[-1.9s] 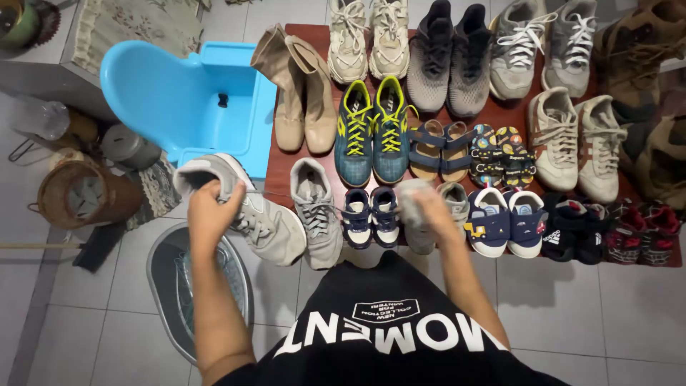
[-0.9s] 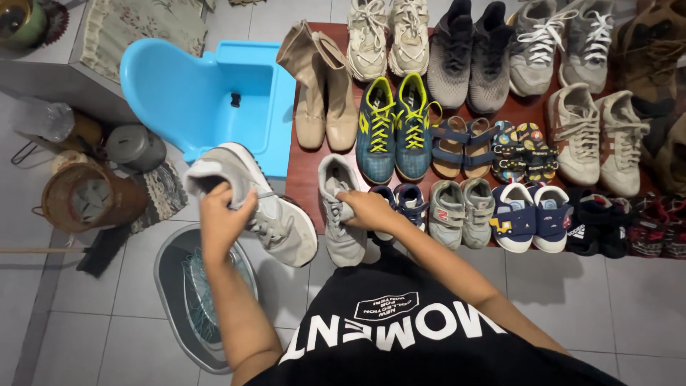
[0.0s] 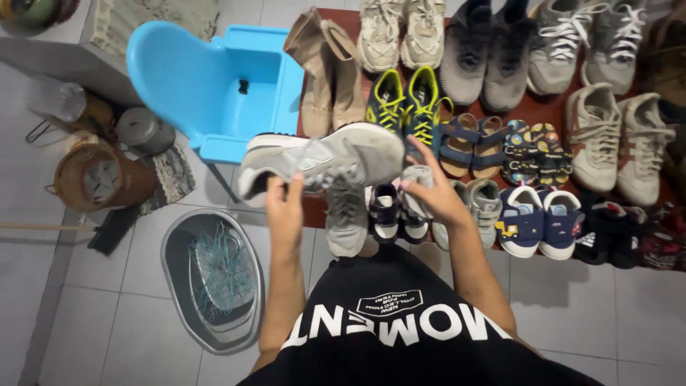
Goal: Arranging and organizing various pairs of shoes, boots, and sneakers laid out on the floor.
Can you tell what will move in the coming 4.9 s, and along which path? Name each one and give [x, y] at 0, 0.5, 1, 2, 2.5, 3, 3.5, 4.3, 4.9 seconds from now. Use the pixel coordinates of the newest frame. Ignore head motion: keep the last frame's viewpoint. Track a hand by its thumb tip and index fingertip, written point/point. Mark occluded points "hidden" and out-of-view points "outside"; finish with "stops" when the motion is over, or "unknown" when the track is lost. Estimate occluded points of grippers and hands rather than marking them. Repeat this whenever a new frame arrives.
grey New Balance sneaker: [322, 163] [426, 159] [474, 176] [557, 163] [538, 174] [546, 164] [539, 170] [533, 149] [509, 148]
small grey cloth: [417, 188] [506, 176] [576, 188] outside outside [670, 131] [658, 144] [617, 179] [619, 167]
left hand: [298, 177]/[298, 172] [387, 175]/[391, 168] [444, 183]/[457, 176] [594, 192]/[585, 170] [551, 209]/[546, 191] [578, 188]/[577, 174] [574, 188]/[576, 170] [561, 189]/[559, 173] [545, 176]/[531, 174]
right hand: [402, 184]/[411, 140] [487, 169]/[501, 142] [551, 191]/[558, 159] outside [685, 124]/outside [657, 129]/outside [644, 158]/outside [610, 185]/[624, 165] [602, 172]/[620, 150]

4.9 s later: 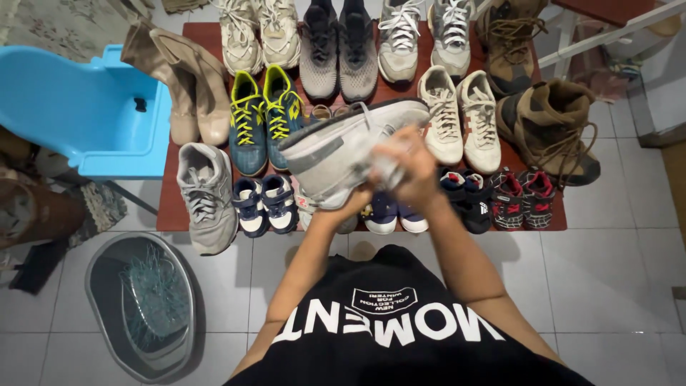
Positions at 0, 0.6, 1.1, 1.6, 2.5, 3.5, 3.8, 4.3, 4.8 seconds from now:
grey New Balance sneaker: [345, 150] [343, 160] [335, 152] [333, 152] [332, 146] [326, 143] [333, 146] [331, 134] [329, 124]
small grey cloth: [379, 164] [388, 132] [374, 136] [367, 138] [372, 129] [370, 149] [428, 120] [441, 115] [432, 107]
left hand: [377, 175]/[374, 173] [374, 181]/[375, 170] [371, 181]/[373, 176] [370, 179]/[369, 176] [371, 171]/[368, 167] [357, 177]/[357, 173] [355, 198]/[357, 171] [311, 177]/[332, 148] [298, 167]/[321, 134]
right hand: [368, 169]/[375, 148] [384, 146]/[386, 124] [364, 155]/[365, 136] [362, 145]/[360, 127] [358, 152]/[361, 131] [362, 156]/[368, 141] [409, 133]/[412, 126] [426, 119]/[435, 110] [424, 109]/[432, 94]

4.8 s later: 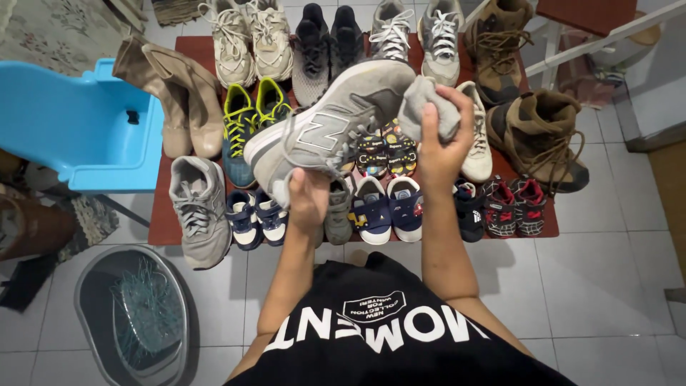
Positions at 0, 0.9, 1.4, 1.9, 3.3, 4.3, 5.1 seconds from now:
grey New Balance sneaker: [327, 129] [328, 111] [330, 105] [320, 108] [332, 124] [341, 128] [343, 133]
small grey cloth: [428, 110] [397, 138] [381, 152] [368, 154] [375, 146] [419, 123] [405, 118]
left hand: [297, 171]/[319, 139] [265, 156]/[292, 126] [280, 157]/[298, 131] [289, 149]/[304, 129] [314, 158]/[321, 144] [323, 163]/[335, 151] [335, 164]/[344, 150]
right hand: [419, 113]/[427, 99] [394, 144]/[407, 124] [385, 151]/[391, 135] [369, 158]/[372, 145] [373, 160]/[372, 142] [421, 124]/[422, 110] [401, 130]/[410, 114]

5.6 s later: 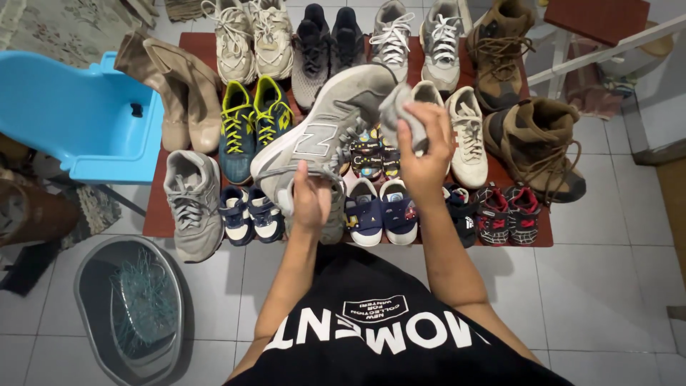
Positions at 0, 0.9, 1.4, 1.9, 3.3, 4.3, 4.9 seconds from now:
grey New Balance sneaker: [324, 134] [321, 142] [337, 143] [338, 149] [347, 166] [334, 157] [337, 169]
small grey cloth: [402, 115] [350, 181] [369, 161] [386, 148] [418, 139] [363, 181] [371, 156]
left hand: [300, 162]/[316, 140] [296, 169]/[325, 149] [326, 174]/[354, 158] [342, 182]/[369, 180] [376, 191]/[374, 181] [370, 194]/[364, 175] [373, 195]/[372, 186]
right hand: [393, 125]/[397, 110] [353, 177]/[349, 167] [372, 161]/[373, 151] [386, 157]/[389, 143] [416, 140]/[421, 126] [361, 188]/[373, 158] [365, 164]/[378, 139]

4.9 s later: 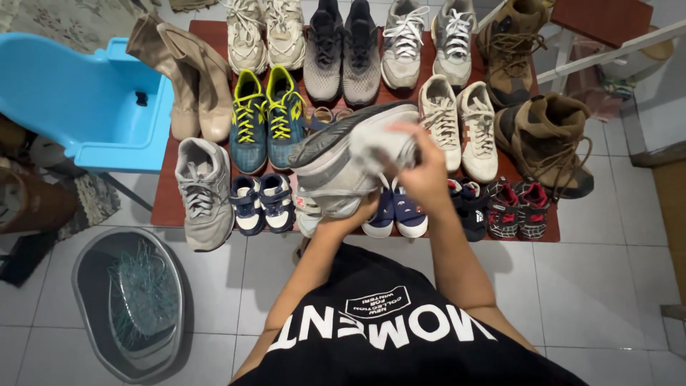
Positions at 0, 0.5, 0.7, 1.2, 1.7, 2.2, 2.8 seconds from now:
grey New Balance sneaker: [343, 161] [331, 155] [338, 159] [346, 153] [343, 154] [338, 154] [346, 139]
small grey cloth: [382, 146] [364, 159] [393, 124] [396, 141] [396, 153] [403, 145] [414, 145]
left hand: [379, 188]/[377, 179] [372, 177]/[370, 164] [373, 182]/[373, 175] [374, 181]/[373, 180] [360, 181]/[356, 175] [367, 183]/[363, 174] [346, 169]/[350, 189]
right hand: [375, 154]/[390, 129] [366, 175]/[371, 143] [395, 140]/[403, 109] [395, 148]/[403, 124] [406, 170]/[404, 138] [404, 162]/[407, 139] [406, 165]/[422, 142]

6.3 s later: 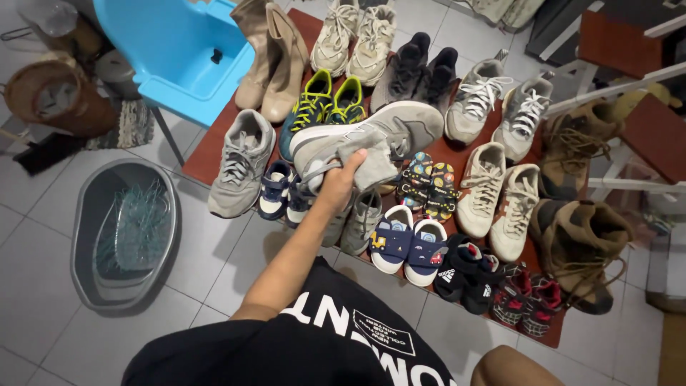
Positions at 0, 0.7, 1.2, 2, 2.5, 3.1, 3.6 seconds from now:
grey New Balance sneaker: [362, 139] [366, 137] [369, 137] [381, 151] [382, 157] [381, 163] [383, 166]
small grey cloth: [371, 163] [373, 161] [376, 166] [386, 178] [390, 183] [391, 185] [395, 190]
left hand: [361, 152]/[372, 148] [363, 152]/[372, 147] [366, 156]/[376, 150] [372, 166]/[381, 161] [375, 171]/[384, 165] [377, 173]/[386, 167] [384, 180]/[393, 176]

